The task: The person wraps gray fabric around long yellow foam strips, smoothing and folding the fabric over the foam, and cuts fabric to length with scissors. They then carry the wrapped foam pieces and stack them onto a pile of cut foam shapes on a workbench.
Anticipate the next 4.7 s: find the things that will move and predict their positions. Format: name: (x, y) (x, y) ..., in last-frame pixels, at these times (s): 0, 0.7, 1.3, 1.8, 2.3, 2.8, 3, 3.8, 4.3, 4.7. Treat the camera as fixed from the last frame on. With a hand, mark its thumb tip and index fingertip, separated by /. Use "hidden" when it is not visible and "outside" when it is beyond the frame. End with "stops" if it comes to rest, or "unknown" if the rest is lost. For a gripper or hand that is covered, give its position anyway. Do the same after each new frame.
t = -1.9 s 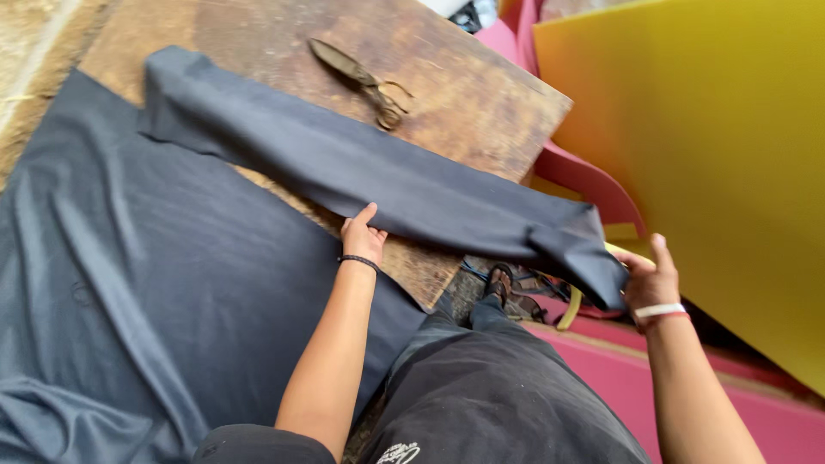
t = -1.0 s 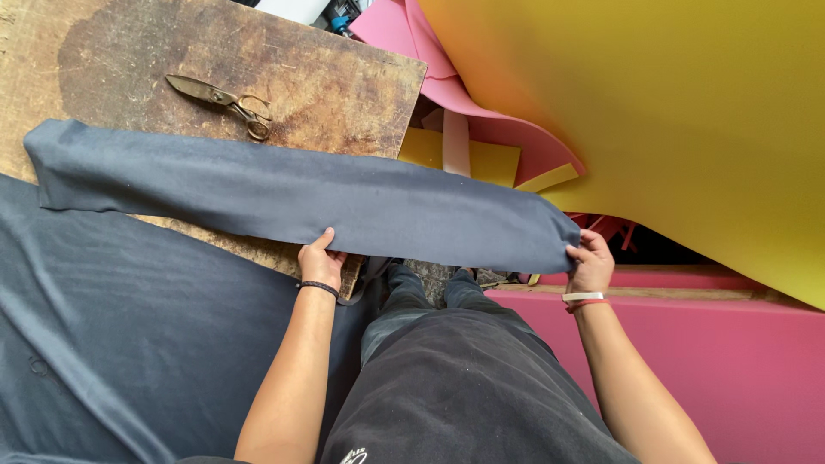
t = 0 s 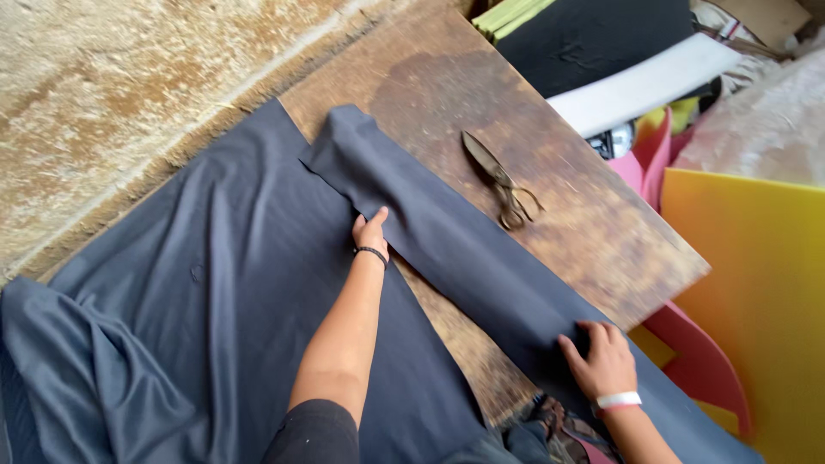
gray fabric-wrapped foam strip: (535, 316) (516, 294) (507, 264) (263, 376) outside outside outside outside outside outside
left hand: (386, 195)/(376, 191) (314, 161)/(286, 159) (452, 340)/(451, 333) (304, 442)/(280, 423) outside outside outside outside outside outside
right hand: (564, 340)/(584, 326) (620, 369)/(646, 368) (612, 308)/(621, 313) (322, 338)/(354, 316) outside outside outside outside outside outside

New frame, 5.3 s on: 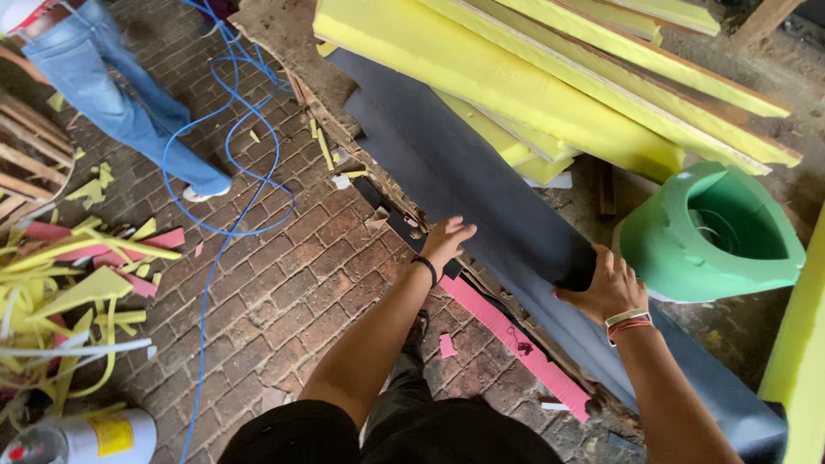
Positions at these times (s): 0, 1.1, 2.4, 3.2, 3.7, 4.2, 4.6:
gray fabric-wrapped foam strip: (541, 242) (495, 246) (474, 230) (476, 228) (490, 250) (483, 268) (478, 269)
long yellow foam strip with board backing: (802, 348) (802, 348) (802, 348) (802, 348) (802, 348) (780, 449) outside
wide yellow foam-padded panel: (496, 135) (496, 135) (478, 148) (469, 134) stops
left hand: (475, 224)/(462, 215) (472, 217)/(476, 235) (458, 206)/(429, 233) (457, 194)/(432, 216) (468, 224)/(473, 201) (580, 408)/(646, 381) (576, 401)/(642, 374)
right hand: (556, 296)/(599, 245) (460, 240)/(494, 201) (510, 157)/(519, 184) (477, 263)/(509, 209) (571, 271)/(594, 261) outside outside

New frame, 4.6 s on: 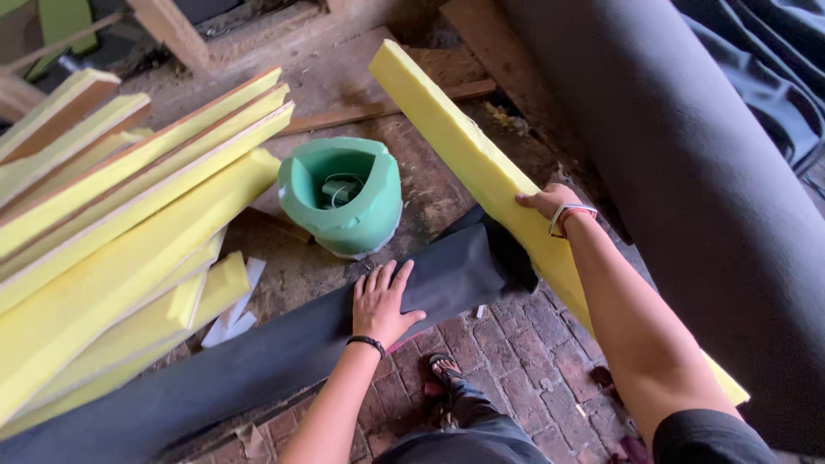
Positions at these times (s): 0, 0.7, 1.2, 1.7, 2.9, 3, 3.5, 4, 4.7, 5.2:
gray fabric-wrapped foam strip: (297, 354) (389, 240) (389, 240) (389, 240) hidden hidden hidden hidden hidden hidden
long yellow foam strip with board backing: (535, 219) outside outside outside outside outside outside outside outside outside
left hand: (422, 316)/(408, 259) (661, 402)/(667, 368) outside outside outside outside outside outside outside outside
right hand: (515, 199)/(535, 206) outside outside outside outside outside outside outside outside outside

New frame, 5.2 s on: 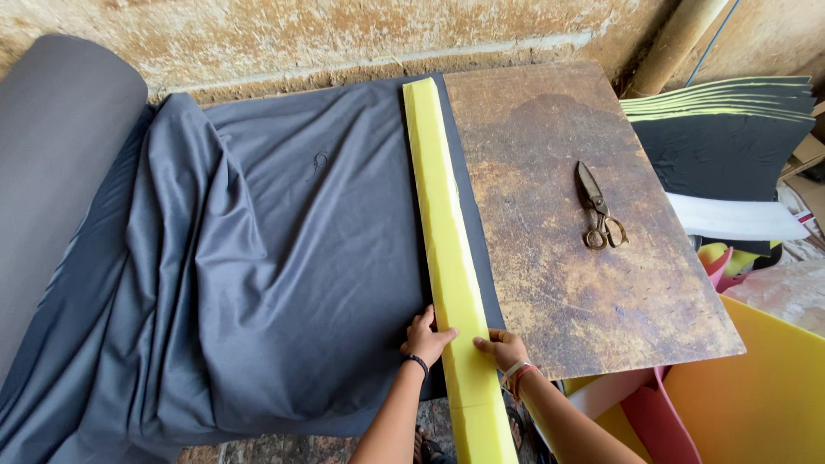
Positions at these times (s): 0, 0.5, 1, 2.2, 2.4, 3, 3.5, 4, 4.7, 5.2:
long yellow foam strip with board backing: (452, 271) (460, 276) (457, 261) (436, 291) stops
large metal scissors: (599, 206) (599, 206) (599, 206) (584, 335) (578, 360) (546, 443) (535, 449) outside outside outside
large gray fabric sheet: (251, 264) (251, 264) (251, 264) (321, 316) (346, 315) (358, 315) (366, 323) (361, 325) (344, 333) (321, 302)
left hand: (461, 328)/(434, 298) (467, 332)/(444, 302) (451, 332)/(418, 319) (466, 347)/(447, 352) (472, 387)/(465, 390) outside outside outside outside outside
right hand: (466, 329)/(468, 330) (473, 340)/(481, 332) (545, 258)/(550, 244) (609, 349)/(623, 364) (616, 380)/(620, 378) (596, 447)/(598, 434) (577, 453)/(590, 428) outside/(530, 463) outside outside

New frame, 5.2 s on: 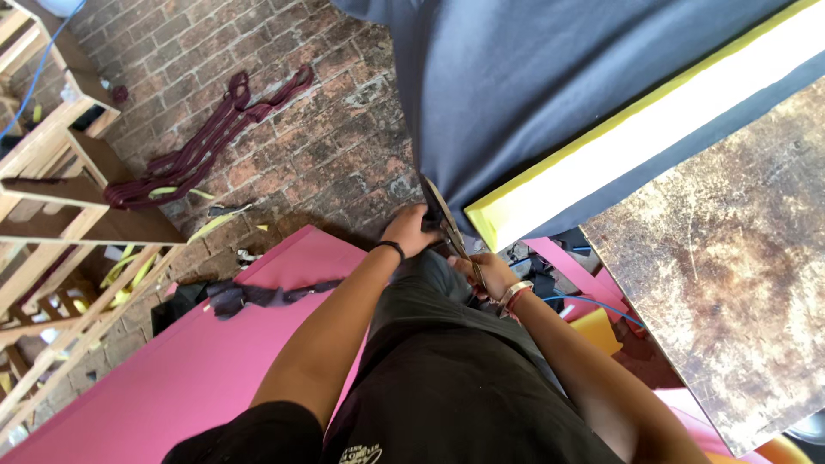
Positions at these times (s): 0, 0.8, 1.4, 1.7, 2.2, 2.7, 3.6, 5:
large metal scissors: (452, 235) (422, 288) (417, 257) (427, 244) (459, 235) (502, 209) (540, 184) (580, 162)
large gray fabric sheet: (528, 71) (485, 29) (486, 34) (494, 24) (500, 5) outside outside outside
left hand: (445, 231)/(431, 210) (401, 266)/(401, 264) (387, 246)/(388, 241) (389, 239)/(389, 237) (386, 239)/(388, 238) (388, 228)/(394, 226) (514, 131)/(530, 131) (503, 132)/(580, 118)
right hand: (443, 254)/(463, 278) (391, 308)/(410, 324) (374, 255)/(369, 274) (393, 236)/(399, 245) (431, 229)/(420, 243) (468, 201)/(458, 222) (511, 168)/(494, 192) (545, 153)/(530, 175)

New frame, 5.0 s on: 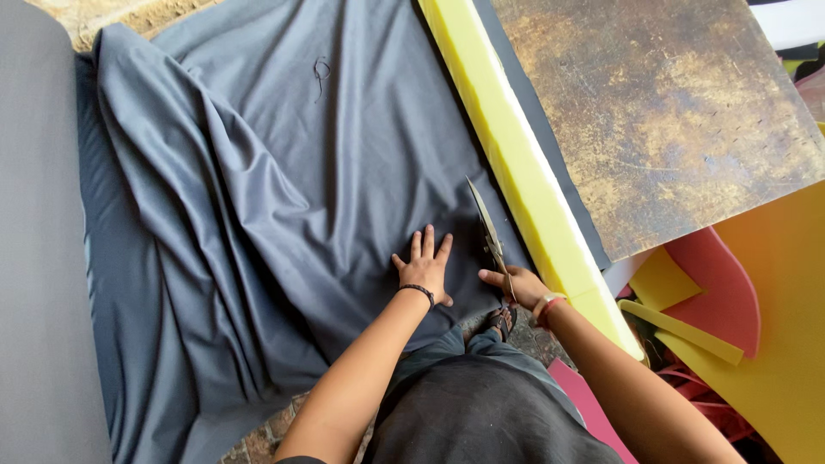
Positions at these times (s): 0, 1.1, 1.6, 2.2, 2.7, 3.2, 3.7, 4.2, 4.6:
large metal scissors: (494, 245) (470, 184) (452, 143) (436, 104) (420, 80) (400, 40) (387, 19) outside outside
large gray fabric sheet: (297, 213) (284, 185) (277, 174) (275, 152) (271, 151) (270, 145) (266, 141) (265, 131) (261, 117)
left hand: (449, 306)/(449, 234) (417, 191)/(391, 132) (400, 178)/(382, 115) (390, 140)/(365, 76) (390, 131)/(347, 67) (388, 131)/(348, 68) (388, 133)/(349, 71) (385, 101)/(335, 42) (383, 99)/(333, 39)
right hand: (481, 275)/(494, 290) (459, 209)/(479, 227) (440, 169)/(456, 189) (423, 126)/(444, 150) (409, 106)/(431, 122) (393, 70)/(421, 93) (375, 43)/(403, 61) (359, 0)/(384, 23) outside/(371, 4)

